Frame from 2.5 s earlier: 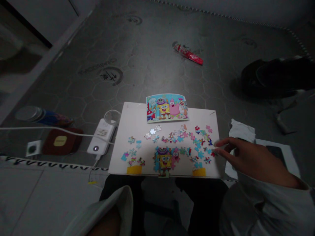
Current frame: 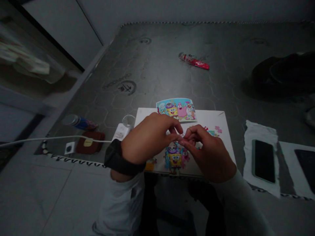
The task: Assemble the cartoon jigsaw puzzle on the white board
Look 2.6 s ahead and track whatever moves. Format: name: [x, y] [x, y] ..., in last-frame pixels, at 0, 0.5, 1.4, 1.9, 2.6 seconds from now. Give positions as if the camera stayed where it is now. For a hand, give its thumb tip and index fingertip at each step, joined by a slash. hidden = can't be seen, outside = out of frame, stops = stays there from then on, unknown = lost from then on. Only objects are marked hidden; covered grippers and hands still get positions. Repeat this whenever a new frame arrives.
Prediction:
small light blue puzzle piece: [179, 138] [177, 141] [171, 145] [172, 146] [172, 149]
left hand: [177, 135]/[180, 134] [170, 142]/[172, 144] [167, 140]/[166, 145] [169, 142]/[166, 146] [169, 144]/[165, 146]
right hand: [181, 141]/[185, 138] [184, 140]/[181, 141] [192, 150]/[172, 140] [191, 148]/[176, 138] [187, 152]/[187, 156]

